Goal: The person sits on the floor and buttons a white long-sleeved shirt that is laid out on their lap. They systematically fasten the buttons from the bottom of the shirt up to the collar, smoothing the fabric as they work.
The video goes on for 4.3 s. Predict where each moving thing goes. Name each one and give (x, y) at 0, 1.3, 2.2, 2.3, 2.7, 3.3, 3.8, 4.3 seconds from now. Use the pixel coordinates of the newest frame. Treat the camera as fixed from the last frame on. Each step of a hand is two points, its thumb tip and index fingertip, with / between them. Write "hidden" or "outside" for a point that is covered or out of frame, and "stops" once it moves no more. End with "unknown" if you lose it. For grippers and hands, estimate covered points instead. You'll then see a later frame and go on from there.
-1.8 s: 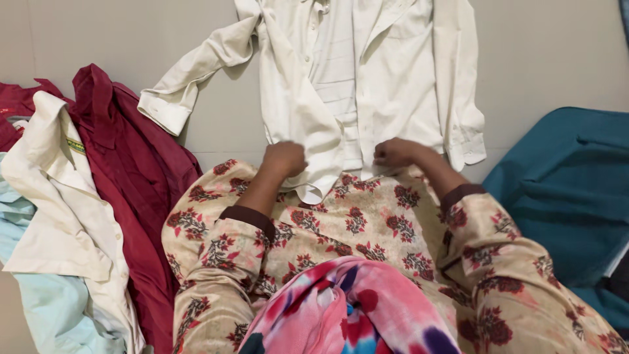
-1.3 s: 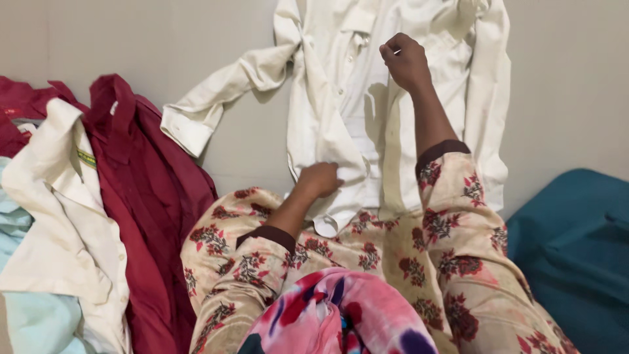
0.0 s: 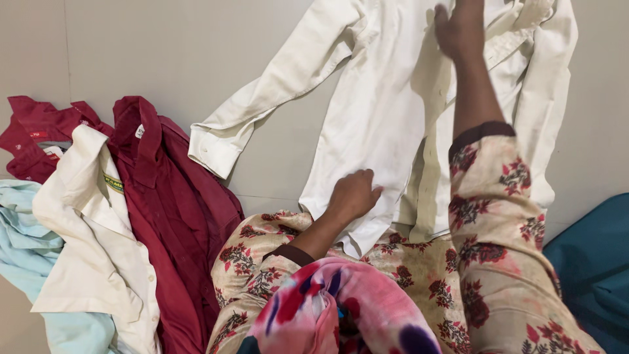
white long-sleeved button-up shirt: (418, 113) (444, 119) (423, 145) (423, 146) (412, 151) (418, 152) (420, 160) (412, 159)
left hand: (382, 191)/(369, 183) (401, 259)/(411, 231) (380, 236)/(393, 222) (381, 239)/(393, 221) (388, 263)/(388, 255) (377, 242)/(374, 233) (406, 277)/(404, 271) (406, 278)/(403, 272)
right hand: (442, 10)/outside (452, 48)/(466, 27) (428, 226)/(432, 220) (429, 227)/(433, 221) (407, 250)/(409, 246) (416, 258)/(422, 256) (428, 264)/(430, 258) (423, 274)/(424, 270)

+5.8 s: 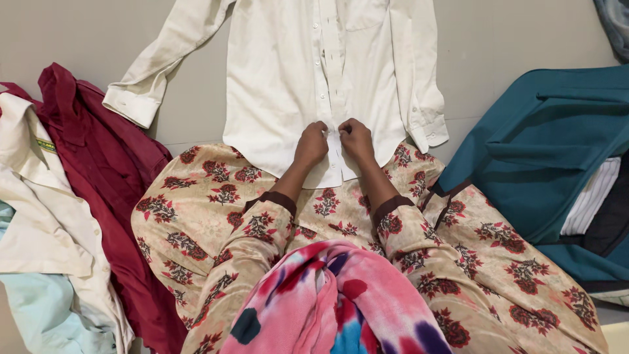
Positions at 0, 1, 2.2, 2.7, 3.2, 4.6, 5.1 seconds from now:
left hand: (322, 136)/(324, 129) (330, 131)/(324, 127) (328, 127)/(324, 125) (328, 127)/(326, 125) (329, 124)/(327, 126) (322, 126)/(319, 120) (314, 104)/(316, 92)
right hand: (342, 131)/(342, 128) (342, 128)/(344, 125) (335, 127)/(333, 126) (338, 127)/(334, 128) (333, 130)/(334, 129) (336, 126)/(334, 125) (328, 93)/(329, 90)

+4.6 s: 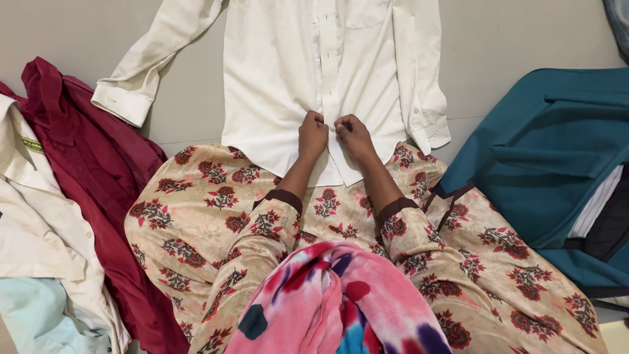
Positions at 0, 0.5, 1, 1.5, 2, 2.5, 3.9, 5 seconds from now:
left hand: (323, 125)/(320, 119) (315, 104)/(318, 91) (319, 101)/(322, 91) (320, 103)/(328, 93) (325, 98)/(326, 92) (327, 98)/(323, 96) (328, 96)/(325, 95) (324, 104)/(323, 99)
right hand: (338, 126)/(336, 124) (330, 92)/(331, 89) (323, 106)/(337, 93) (325, 104)/(338, 93) (334, 96)/(337, 95) (336, 99)/(336, 98) (329, 102)/(333, 99) (331, 102)/(332, 100)

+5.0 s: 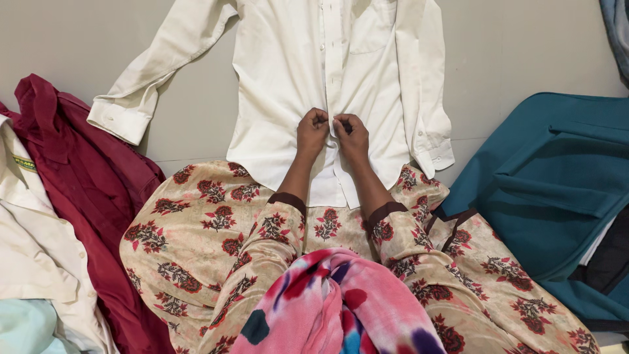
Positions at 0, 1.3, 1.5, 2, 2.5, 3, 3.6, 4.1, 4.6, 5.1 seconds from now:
white long-sleeved button-up shirt: (330, 92) (331, 92) (331, 92) (331, 92) (329, 94) (325, 106) (321, 117) (319, 112) (318, 118) (315, 118)
left hand: (328, 123)/(327, 118) (330, 119)/(326, 118) (332, 117)/(326, 119) (331, 119)/(327, 119) (313, 127)/(312, 117) (280, 150)/(256, 125) (275, 164)/(258, 156) (310, 128)/(311, 118) (308, 136)/(308, 133) (309, 141)/(306, 134)
right hand: (334, 122)/(335, 120) (334, 121)/(337, 121) (334, 122)/(336, 122) (337, 122)/(338, 123) (353, 123)/(354, 119) (353, 145)/(375, 127) (349, 163)/(372, 147) (322, 127)/(323, 121) (312, 136)/(329, 139) (321, 144)/(325, 141)

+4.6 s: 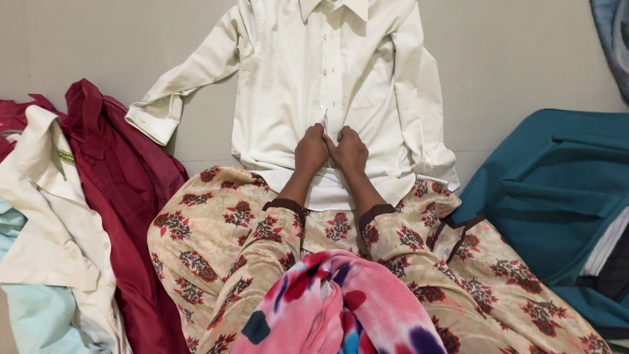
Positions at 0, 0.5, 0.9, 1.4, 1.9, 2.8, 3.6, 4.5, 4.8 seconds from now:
right hand: (325, 136)/(341, 140) (334, 144)/(337, 141) (341, 139)/(340, 136) (338, 142)/(336, 137) (336, 140)/(333, 136) (337, 137)/(332, 138) (333, 140)/(337, 141) (337, 137)/(336, 137) (337, 137)/(336, 137)

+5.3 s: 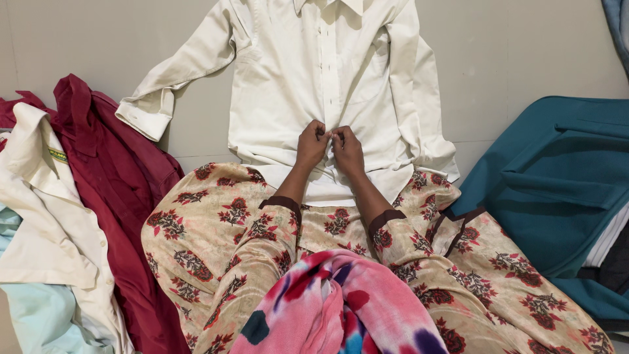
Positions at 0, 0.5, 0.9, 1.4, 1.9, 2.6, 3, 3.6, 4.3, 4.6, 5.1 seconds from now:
white long-sleeved button-up shirt: (329, 114) (329, 113) (330, 114) (330, 114) (329, 112) (327, 123) stops
left hand: (330, 133)/(324, 132) (330, 133)/(324, 132) (330, 133)/(324, 132) (330, 134)/(324, 133) (301, 117)/(291, 103) (282, 143)/(252, 114) (286, 136)/(272, 122) (320, 128)/(319, 119) (326, 126)/(322, 122) stops
right hand: (334, 135)/(334, 134) (333, 135)/(334, 134) (333, 135)/(334, 134) (334, 136)/(335, 135) (362, 117)/(363, 110) (366, 137)/(385, 115) (372, 142)/(388, 124) (328, 131)/(336, 123) (338, 130)/(340, 128) (336, 131)/(335, 129) (335, 130)/(332, 127)

